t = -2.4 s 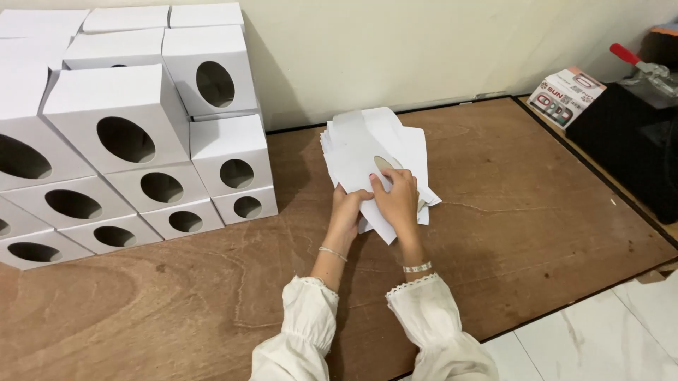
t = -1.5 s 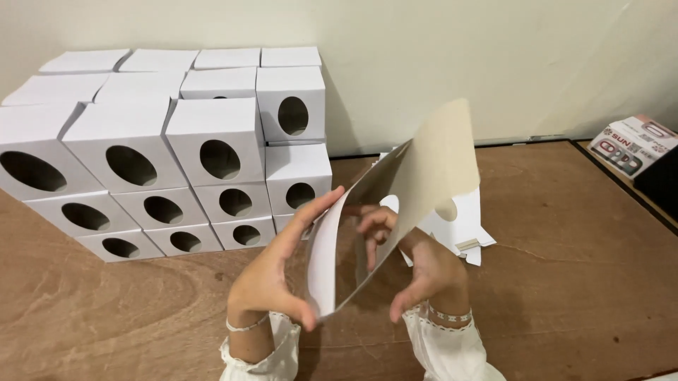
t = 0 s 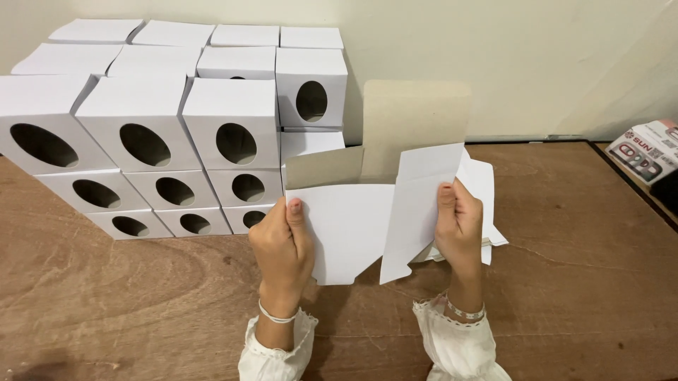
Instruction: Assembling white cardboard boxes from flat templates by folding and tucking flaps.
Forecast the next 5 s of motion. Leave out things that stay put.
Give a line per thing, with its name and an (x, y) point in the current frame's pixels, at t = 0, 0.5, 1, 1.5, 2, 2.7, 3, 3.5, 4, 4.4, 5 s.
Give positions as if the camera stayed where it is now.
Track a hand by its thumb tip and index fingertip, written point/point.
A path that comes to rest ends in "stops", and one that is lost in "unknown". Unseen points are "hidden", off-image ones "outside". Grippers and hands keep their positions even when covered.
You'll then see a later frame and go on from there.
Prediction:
white cardboard box template with oval window: (381, 212) (385, 215) (392, 232) (412, 233) (377, 219) (355, 208) (365, 214) (375, 213) (408, 198) (409, 229) (354, 209)
left hand: (290, 203)/(304, 227) (293, 215)/(307, 241) (310, 225)/(334, 246) (383, 310)/(375, 201) (374, 279)/(368, 197) (358, 256)/(343, 182) (362, 266)/(361, 190) (367, 275)/(387, 200) (424, 266)/(388, 197) (399, 289)/(358, 183) (345, 232)/(369, 189)
right hand: (452, 186)/(436, 210) (469, 193)/(453, 224) (497, 200)/(474, 221) (535, 218)/(541, 199) (407, 219)/(412, 221) (371, 228)/(376, 235) (381, 230)/(384, 249) (390, 219)/(399, 257) (441, 219)/(438, 230) (498, 245)/(464, 241) (402, 225)/(408, 194)

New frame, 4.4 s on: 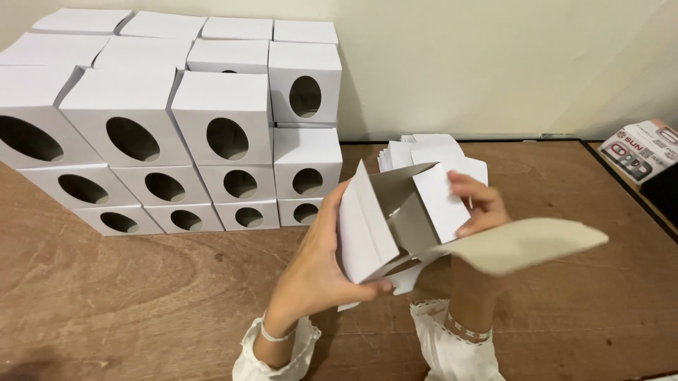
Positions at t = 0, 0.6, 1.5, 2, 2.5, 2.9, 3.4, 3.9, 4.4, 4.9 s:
white cardboard box template with oval window: (403, 228) (347, 206) (353, 211) (324, 206) (356, 223) (379, 290) (380, 282) (383, 287) (374, 287) (362, 300)
left hand: (392, 288)/(352, 181) (338, 230)/(362, 187) (336, 249)/(370, 194) (312, 234)/(334, 182) (349, 276)/(322, 184) (384, 250)/(378, 204) (377, 257)/(358, 223) (383, 260)/(369, 229) (378, 255)/(359, 225) (381, 248)/(378, 252)
right hand: (492, 244)/(458, 240) (395, 223)/(402, 192) (396, 215)/(412, 250) (372, 239)/(372, 249) (479, 246)/(455, 226) (427, 234)/(422, 238) (402, 252)/(421, 223) (412, 255)/(408, 233) (405, 258)/(403, 229) (384, 250)/(386, 255)

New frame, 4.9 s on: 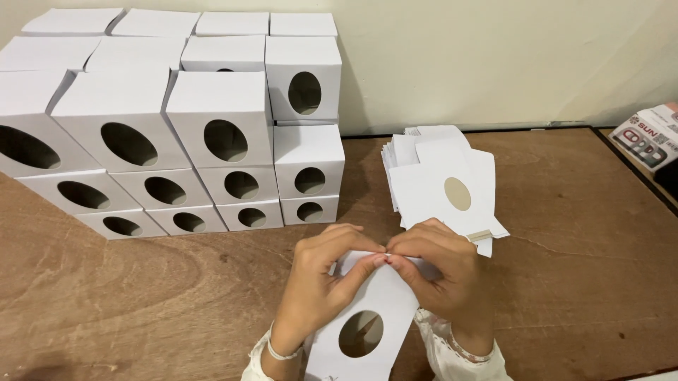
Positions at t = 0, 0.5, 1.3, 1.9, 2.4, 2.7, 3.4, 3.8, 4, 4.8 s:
white cardboard box template with oval window: (369, 309) (352, 303) (398, 301) (404, 290) (383, 251) (388, 277) (392, 296) (382, 308) (392, 290) (406, 293)
left hand: (387, 255)/(384, 258) (317, 237)/(321, 237) (394, 301)/(372, 201) (355, 266)/(387, 283) (388, 291)/(380, 281) (402, 310)/(383, 289) (400, 286)/(386, 282) (403, 291)/(387, 289) (402, 288)/(382, 283) (369, 284)/(381, 287)
right hand: (390, 256)/(392, 260) (439, 244)/(433, 247) (499, 232)/(476, 233) (446, 294)/(428, 309) (430, 278)/(412, 263) (430, 266)/(422, 271) (393, 277)/(398, 284) (401, 282)/(398, 289) (418, 276)/(416, 289) (459, 296)/(446, 292)

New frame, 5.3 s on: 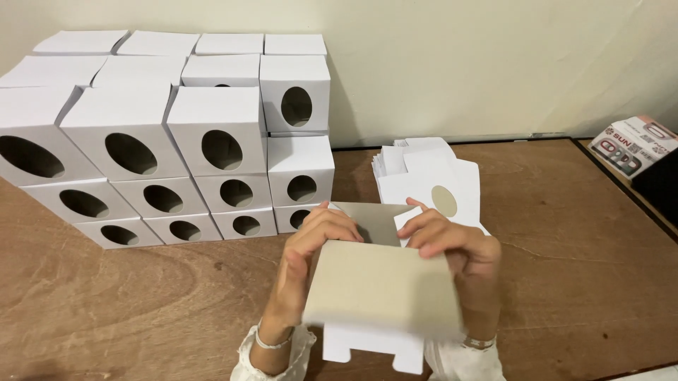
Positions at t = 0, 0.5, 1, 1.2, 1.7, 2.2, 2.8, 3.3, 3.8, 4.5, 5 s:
white cardboard box template with oval window: (381, 280) (384, 241) (378, 242) (367, 238) (375, 241) (377, 241) (387, 234) (365, 203) (350, 235) (362, 276) (387, 295)
left hand: (286, 253)/(356, 254) (367, 252)/(331, 190) (374, 279)/(373, 224) (365, 271)/(362, 218) (349, 283)/(380, 226) (361, 282)/(377, 238) (390, 283)/(365, 220) (375, 265)/(364, 246) (293, 248)/(289, 203) (340, 326)/(338, 321) (322, 270)/(321, 296)
right hand: (426, 251)/(425, 259) (484, 262)/(487, 223) (469, 283)/(457, 247) (435, 257)/(418, 234) (407, 237)/(423, 220) (433, 231)/(424, 204) (445, 197)/(446, 189) (436, 195)/(412, 168) (445, 288)/(423, 201) (437, 256)/(385, 229) (473, 268)/(451, 280)

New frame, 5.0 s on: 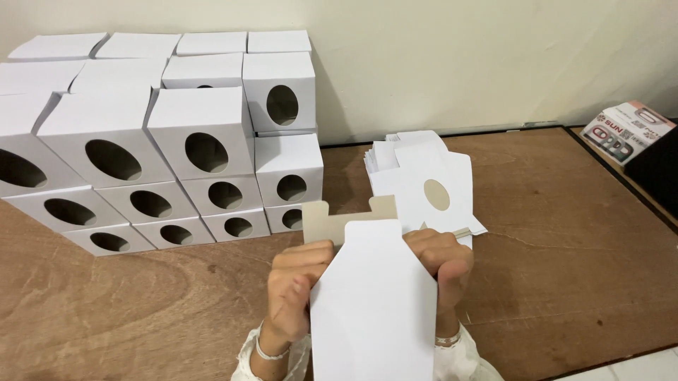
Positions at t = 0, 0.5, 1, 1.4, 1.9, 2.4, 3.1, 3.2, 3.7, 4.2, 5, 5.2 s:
white cardboard box template with oval window: (371, 296) (373, 300) (381, 307) (360, 306) (359, 283) (342, 257) (352, 269) (345, 275) (377, 295) (353, 256) (359, 287) (359, 286)
left hand: (300, 275)/(305, 300) (310, 270)/(302, 302) (308, 279)/(303, 306) (266, 318)/(282, 330) (371, 310)/(356, 240) (363, 282)/(335, 271) (372, 293)/(364, 289) (363, 294)/(355, 295) (317, 321)/(323, 313) (262, 220)/(280, 208) (343, 267)/(345, 235) (352, 271)/(343, 241)
right hand: (456, 266)/(438, 277) (442, 228)/(420, 275) (484, 242)/(438, 287) (408, 222)/(394, 274) (423, 264)/(414, 281) (363, 269)/(366, 257) (369, 282)/(376, 297) (358, 287)/(366, 297) (424, 232)/(402, 185) (379, 238)/(360, 195) (367, 284)/(372, 243) (368, 289)/(381, 236)

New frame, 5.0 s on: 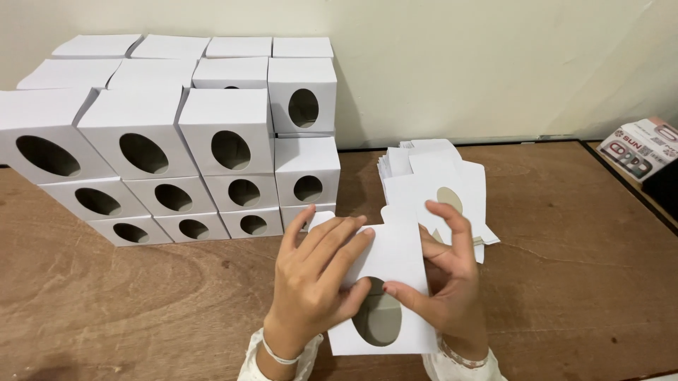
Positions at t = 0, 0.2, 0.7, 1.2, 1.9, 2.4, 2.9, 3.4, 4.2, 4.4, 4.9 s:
white cardboard box template with oval window: (379, 286) (379, 284) (385, 275) (374, 326) (358, 302) (360, 289) (377, 281) (389, 277) (376, 219) (378, 216) (355, 211)
left hand: (366, 265)/(369, 234) (374, 270)/(366, 240) (371, 293)/(358, 244) (364, 296)/(357, 308) (347, 274)/(340, 290) (372, 277)/(367, 283) (359, 293)/(329, 304) (351, 277)/(355, 286) (363, 250)/(356, 247) (372, 248)/(367, 243) (337, 230)/(335, 232)
right hand: (386, 283)/(392, 245) (388, 289)/(402, 237) (415, 265)/(409, 240) (421, 307)/(407, 309) (394, 279)/(394, 274) (376, 279)/(373, 278) (405, 288)/(410, 285) (440, 276)/(436, 284) (377, 245)/(389, 210) (381, 246)/(399, 205) (376, 252)/(389, 236)

